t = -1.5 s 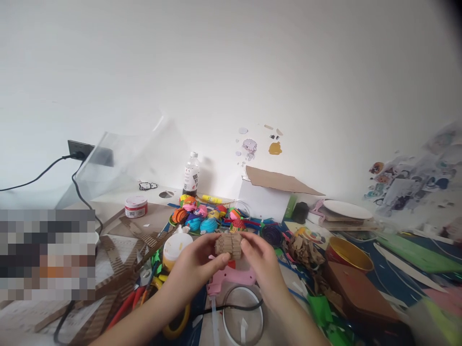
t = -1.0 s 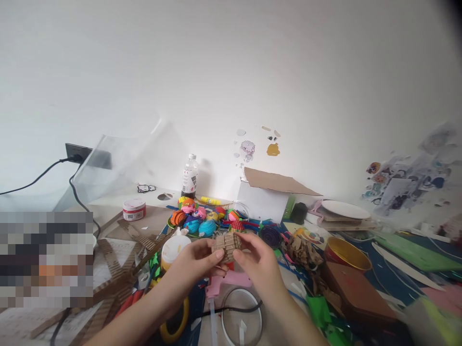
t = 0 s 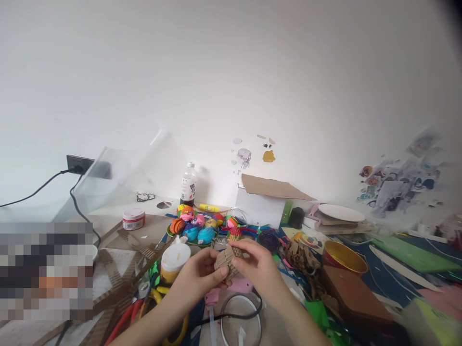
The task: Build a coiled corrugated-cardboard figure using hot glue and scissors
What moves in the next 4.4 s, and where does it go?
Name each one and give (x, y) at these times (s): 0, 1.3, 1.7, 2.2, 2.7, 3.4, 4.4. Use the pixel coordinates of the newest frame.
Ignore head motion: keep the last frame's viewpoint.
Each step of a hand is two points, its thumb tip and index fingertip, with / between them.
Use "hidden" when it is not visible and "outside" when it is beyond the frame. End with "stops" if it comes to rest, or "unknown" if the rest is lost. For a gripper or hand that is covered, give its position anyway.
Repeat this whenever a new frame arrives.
coiled corrugated cardboard figure: (227, 262) (236, 257) (234, 258) (234, 257) (234, 263) (233, 264) (224, 244)
long corrugated cardboard strip: hidden hidden (146, 250) (154, 228) (211, 283) (213, 285) (224, 253)
left hand: (231, 269)/(223, 264) (150, 247)/(147, 240) (148, 236)/(144, 238) (166, 217)/(164, 220) (229, 261)/(219, 254) (230, 256)/(233, 260) (219, 246)/(215, 243)
right hand: (233, 259)/(229, 246) (242, 246)/(239, 244) (241, 245)/(238, 244) (241, 246)/(237, 244) (237, 249)/(230, 249) (237, 248)/(230, 246) (230, 261)/(229, 272)

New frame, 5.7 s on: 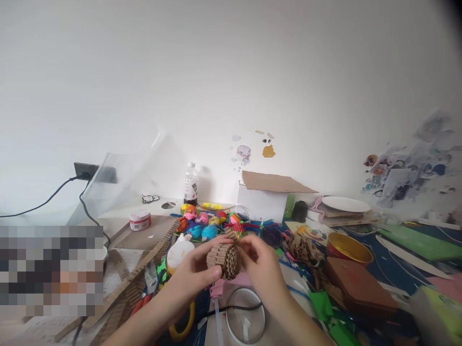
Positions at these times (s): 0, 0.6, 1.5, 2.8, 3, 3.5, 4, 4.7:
coiled corrugated cardboard figure: (223, 260) (196, 258) (177, 248) (182, 253) (180, 251) (183, 253) (185, 258) (185, 257)
long corrugated cardboard strip: (232, 241) (210, 278) (199, 302) (201, 308) (200, 307) (201, 308) (201, 313) (201, 306)
pink hot glue gun: (226, 284) (222, 275) (250, 252) (253, 253) (254, 254) (254, 252) (252, 252) (224, 270)
left hand: (225, 265)/(230, 242) (185, 244)/(209, 244) (186, 232)/(188, 247) (195, 238)/(194, 254) (194, 241)/(191, 252) (195, 239)/(193, 256) (194, 237)/(195, 262) (193, 235)/(200, 257)
right hand: (236, 248)/(235, 250) (237, 285)/(229, 266) (248, 259)/(239, 261) (245, 254)/(243, 266) (249, 258)/(239, 269) (247, 252)/(250, 266) (243, 252)/(247, 265) (230, 280)/(229, 267)

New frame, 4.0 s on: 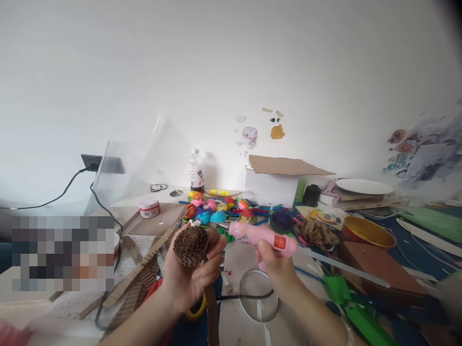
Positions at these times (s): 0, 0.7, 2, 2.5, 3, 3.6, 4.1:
coiled corrugated cardboard figure: (191, 246) (191, 245) (217, 233) (229, 237) (231, 244) stops
long corrugated cardboard strip: (211, 302) (210, 295) (260, 271) (243, 249) (237, 253) stops
pink hot glue gun: (263, 238) (233, 255) (229, 270) stops
left hand: (199, 224)/(201, 250) (199, 222)/(206, 245) (211, 223)/(223, 227) (221, 230)/(231, 218) unknown
right hand: (253, 238)/(257, 251) (241, 265)/(238, 252) (258, 232)/(261, 232) (248, 254)/(243, 256) (250, 253)/(241, 256) (245, 257)/(236, 261) (246, 259)/(238, 264)

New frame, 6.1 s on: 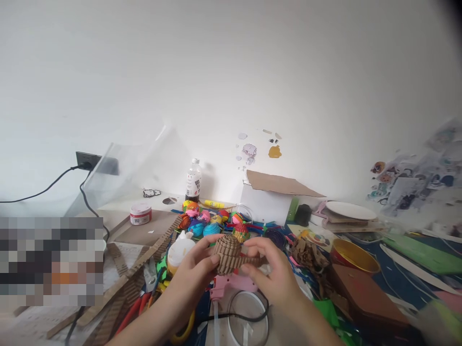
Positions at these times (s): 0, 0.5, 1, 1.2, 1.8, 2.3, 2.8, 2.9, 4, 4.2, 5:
coiled corrugated cardboard figure: (228, 254) (231, 269) (235, 253) (234, 255) (228, 250) (230, 258) (230, 256) (228, 258) (228, 272) (228, 272) (231, 269)
long corrugated cardboard strip: (248, 260) (246, 280) (247, 261) (246, 262) (241, 261) (246, 265) (251, 269) (249, 271) (251, 271) (250, 271) (246, 265)
left hand: (225, 252)/(228, 236) (224, 266)/(237, 253) (226, 253)/(226, 245) (234, 269)/(229, 246) (229, 260)/(224, 249) (222, 255)/(228, 232) (227, 259)/(230, 236) (234, 269)/(231, 244) (219, 285)/(236, 247) (219, 282)/(237, 254) (231, 286)/(231, 252)
right hand: (243, 265)/(242, 249) (239, 294)/(228, 248) (230, 269)/(238, 256) (227, 265)/(238, 258) (234, 272)/(234, 258) (242, 271)/(235, 247) (232, 276)/(235, 267) (231, 273)/(235, 269) (236, 294)/(228, 245) (235, 295)/(226, 263) (237, 280)/(234, 258)

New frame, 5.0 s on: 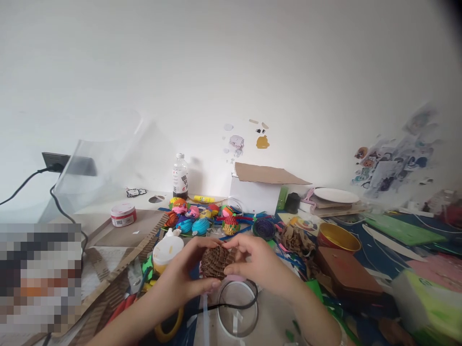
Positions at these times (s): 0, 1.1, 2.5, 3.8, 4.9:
coiled corrugated cardboard figure: (217, 263) (178, 231) (173, 231) (170, 230) (175, 233)
long corrugated cardboard strip: (232, 258) (195, 239) (191, 235) (190, 233) (184, 234)
pink hot glue gun: hidden (211, 270) (235, 244) (239, 245) (207, 278)
left hand: (217, 281)/(216, 247) (187, 242)/(195, 240) (178, 235)/(187, 235) (176, 235)/(186, 235) (187, 238)/(180, 236)
right hand: (223, 273)/(220, 252) (226, 277)/(222, 267) (231, 244)/(233, 251) (237, 243)/(237, 253) (218, 287)/(214, 274)

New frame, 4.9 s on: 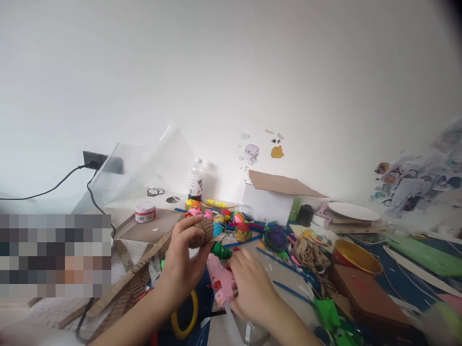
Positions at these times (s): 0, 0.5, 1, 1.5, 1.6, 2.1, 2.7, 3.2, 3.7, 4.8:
coiled corrugated cardboard figure: (199, 232) (210, 243) (214, 246) (216, 248) (217, 249) (218, 251) (217, 248) (221, 251) (225, 257) (224, 251)
left hand: (208, 238)/(204, 235) (215, 249)/(210, 247) (219, 253)/(213, 230) (220, 255)/(217, 221) (220, 255)/(219, 223) (220, 256)/(224, 230) (221, 256)/(213, 221) (220, 259)/(227, 234) (226, 267)/(226, 235) (225, 246)/(220, 221)
right hand: (231, 291)/(227, 277) (236, 277)/(221, 252) (232, 274)/(225, 242) (234, 275)/(227, 240) (233, 274)/(226, 239) (236, 273)/(227, 240) (238, 267)/(230, 238) (246, 262)/(235, 241) (254, 255)/(251, 273) (233, 251)/(229, 239)

